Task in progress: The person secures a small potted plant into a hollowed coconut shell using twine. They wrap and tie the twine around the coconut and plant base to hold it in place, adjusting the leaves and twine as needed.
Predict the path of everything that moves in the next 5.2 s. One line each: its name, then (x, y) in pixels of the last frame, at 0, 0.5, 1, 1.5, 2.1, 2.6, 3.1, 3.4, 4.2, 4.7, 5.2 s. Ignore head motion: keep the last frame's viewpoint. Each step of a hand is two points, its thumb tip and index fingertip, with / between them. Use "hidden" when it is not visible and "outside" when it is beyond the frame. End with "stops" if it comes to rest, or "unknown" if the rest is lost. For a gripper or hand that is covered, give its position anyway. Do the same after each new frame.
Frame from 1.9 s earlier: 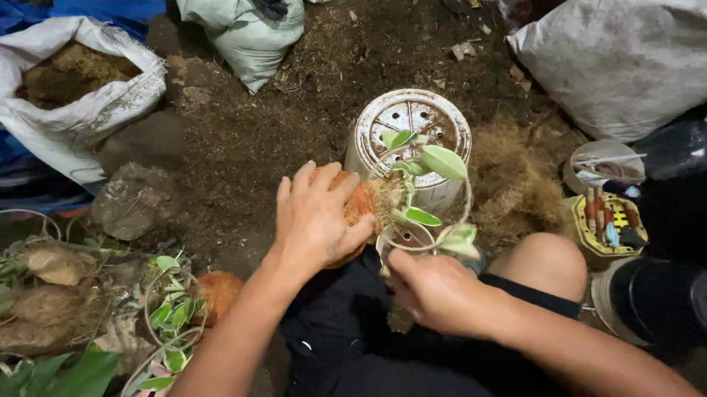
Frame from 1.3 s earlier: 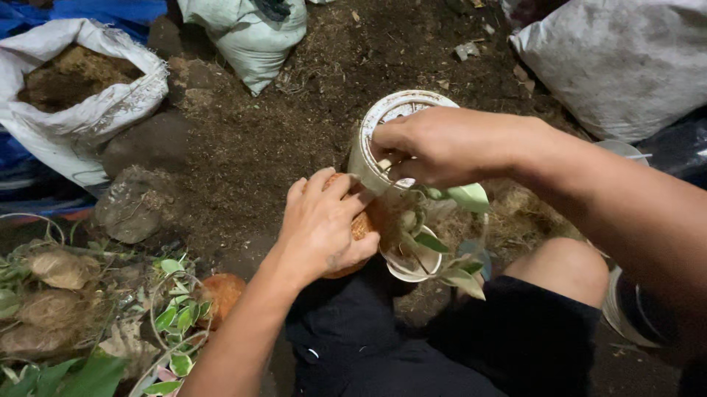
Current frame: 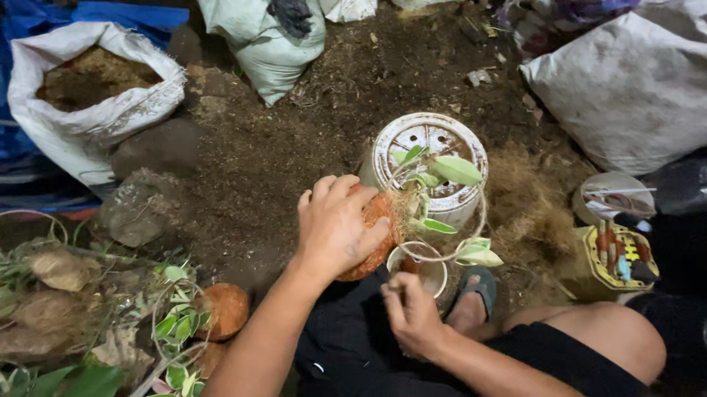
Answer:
orange coconut-fiber ball with variegated plant and twine loop: (374, 227) (380, 239) (383, 240) (388, 239) (396, 244) (396, 253) (391, 251) (390, 255) (368, 224) (395, 234) (392, 250)
small spool of orange thread: hidden hidden (390, 376) (417, 353) (434, 214) (423, 167) (414, 162) (397, 186) hidden hidden (413, 157)
left hand: (384, 225)/(371, 191) (393, 251)/(393, 218) (392, 235)/(385, 200) (396, 237)/(389, 201) (403, 259)/(401, 219) (402, 274)/(406, 235) (397, 276)/(403, 235) (396, 280)/(404, 239) (377, 206)/(362, 178) (399, 247)/(405, 203) (395, 263)/(396, 219)
right hand: (387, 289)/(394, 283) (420, 257)/(416, 230) (406, 386)/(407, 364) (434, 351)/(422, 334) (443, 227)/(441, 212) (417, 188)/(433, 173) (409, 182)/(418, 167) (395, 202)/(399, 194) (397, 269)/(401, 272) (430, 257)/(423, 237) (408, 175)/(418, 163)

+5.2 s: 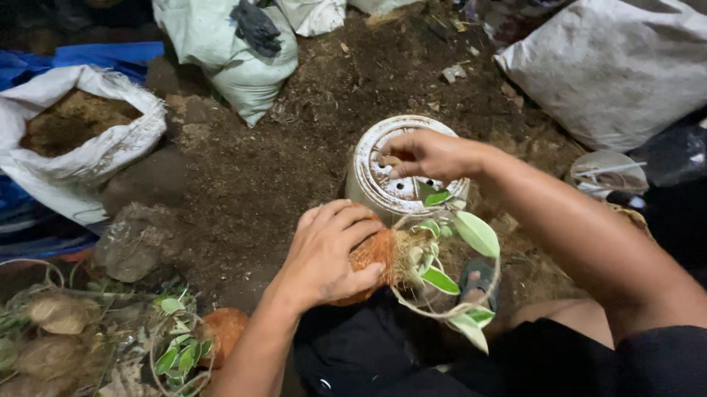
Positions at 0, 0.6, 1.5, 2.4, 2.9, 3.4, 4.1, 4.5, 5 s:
orange coconut-fiber ball with variegated plant and twine loop: (373, 257) (366, 255) (363, 241) (371, 256) (370, 264) (370, 263) (345, 249) (361, 244) (376, 256)
small spool of orange thread: (388, 161) (380, 142) hidden hidden (385, 157) (387, 155) (388, 256) (388, 313) (379, 164)
left hand: (378, 270)/(375, 225) (369, 273)/(370, 230) (371, 237)/(363, 205) (384, 254)/(384, 221) (377, 278)/(378, 240) (377, 279)/(379, 240) (347, 244)/(341, 213) (366, 235)/(355, 208) (386, 280)/(388, 242)
right hand: (385, 179)/(394, 166) (373, 162)/(387, 152) (383, 298)/(393, 297) (411, 245)/(404, 231) (390, 174)/(391, 158) (386, 172)/(390, 156) (400, 246)/(394, 237) (390, 320)/(391, 307) (385, 186)/(381, 173)

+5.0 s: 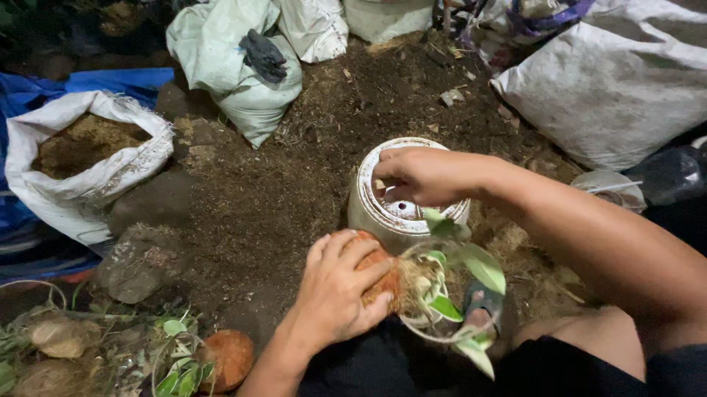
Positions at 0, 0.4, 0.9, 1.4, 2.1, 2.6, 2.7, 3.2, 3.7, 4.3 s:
orange coconut-fiber ball with variegated plant and twine loop: (379, 275) (362, 273) (371, 261) (374, 284) (353, 278) (347, 271) (347, 271) (353, 287) (363, 286) (372, 269)
small spool of orange thread: (380, 184) (387, 251) (395, 325) hidden hidden hidden hidden (409, 291) (389, 279) (387, 278)
left hand: (388, 298)/(390, 260) (368, 281)/(364, 247) (380, 262)/(367, 232) (390, 319)/(389, 288) (361, 290)/(349, 255) (364, 290)/(339, 261) (366, 290)/(337, 258) (355, 271)/(331, 251) (373, 280)/(362, 255) (389, 285)/(388, 251)
right hand: (387, 205)/(382, 193) (393, 232)/(392, 236) (390, 327)/(398, 317) (403, 255)/(399, 236) (402, 295)/(399, 299) (397, 268)/(397, 266) (391, 261)/(392, 257) (407, 305)/(409, 296) (389, 288)/(396, 259) (417, 302)/(401, 285)

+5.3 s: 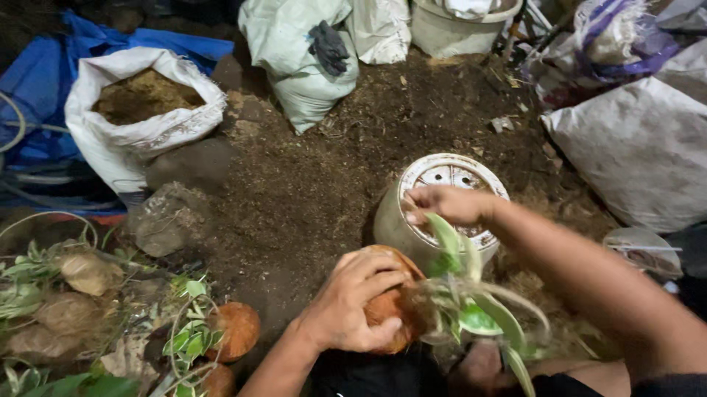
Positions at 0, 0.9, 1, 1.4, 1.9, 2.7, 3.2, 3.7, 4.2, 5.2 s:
orange coconut-fiber ball with variegated plant and twine loop: (394, 300) (437, 283) (443, 282) (431, 282) (429, 285) (437, 287) (444, 285) (436, 272) (438, 273) (457, 260)
small spool of orange thread: (410, 203) (482, 233) (485, 227) hidden hidden hidden (496, 268) (464, 260) (466, 248) (523, 270)
left hand: (392, 320)/(399, 280) (427, 265)/(418, 233) (440, 274)/(437, 242) (400, 285)/(397, 269) (399, 241)/(398, 235) (402, 315)/(396, 307) (434, 287)/(413, 299) (427, 292)/(414, 294) (430, 314)/(414, 316) (511, 280)/(505, 282)
right hand: (402, 222)/(407, 221) (472, 232)/(470, 237) (478, 232)/(476, 238) (465, 233)/(468, 231) (451, 225)/(458, 227) (474, 243)/(476, 241) (487, 272)/(491, 264) (464, 259)/(469, 249) (463, 255)/(467, 244) (511, 273)/(511, 260)

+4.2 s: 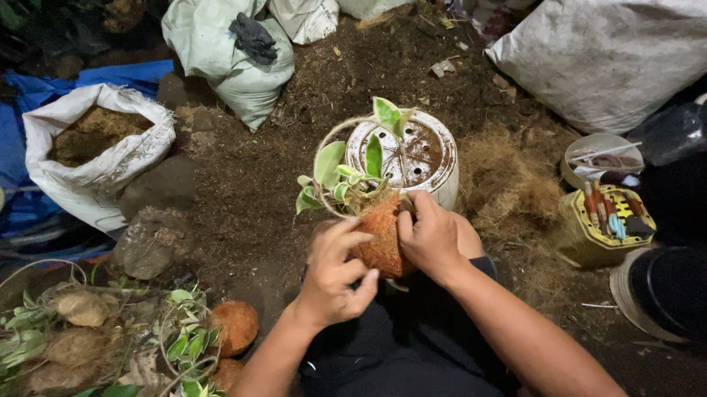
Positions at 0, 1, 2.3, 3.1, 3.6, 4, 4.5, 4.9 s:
orange coconut-fiber ball with variegated plant and twine loop: (382, 233) (399, 215) (395, 248) (382, 254) (391, 236) (398, 239) stops
small spool of orange thread: (407, 203) (460, 210) (633, 231) hidden hidden hidden hidden hidden
left hand: (373, 272)/(357, 277) (446, 221)/(441, 225) (397, 265)/(391, 266) (415, 221)/(414, 224) (399, 207)/(416, 188) (412, 214)/(419, 205) (386, 177)/(397, 162) (387, 185)/(401, 187)
right hand: (406, 210)/(407, 199) (449, 216)/(448, 204) (643, 230)/(648, 234) (412, 229)/(403, 217) (437, 222)/(429, 212) (419, 223)/(418, 213) (403, 195)/(400, 156) (401, 191)/(397, 153)

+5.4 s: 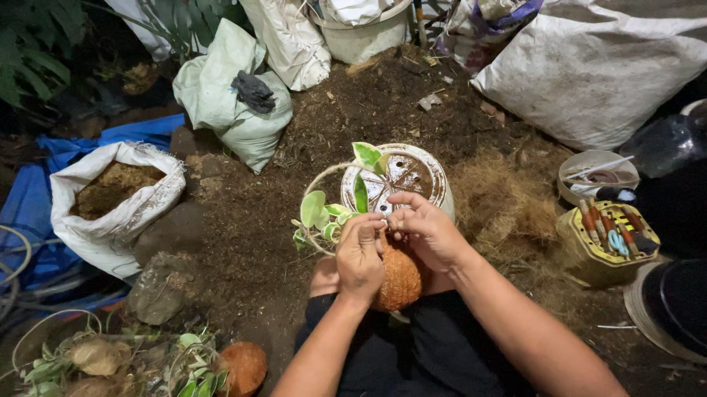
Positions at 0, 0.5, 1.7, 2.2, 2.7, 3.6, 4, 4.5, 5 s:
left hand: (370, 224)/(385, 225) (365, 228)/(380, 227) (380, 231)/(378, 220) (393, 268)/(383, 260) (399, 263)/(386, 250) (396, 275)/(394, 273) (409, 270)/(386, 259) (404, 271)/(402, 269) (389, 267)/(385, 266)
right hand: (396, 222)/(387, 198) (397, 219)/(390, 206) (393, 254)/(392, 251) (398, 246)/(396, 249) (401, 248)/(402, 252) (405, 250)/(406, 254) (404, 251)/(405, 255) (404, 256)/(401, 255) (428, 222)/(420, 211)

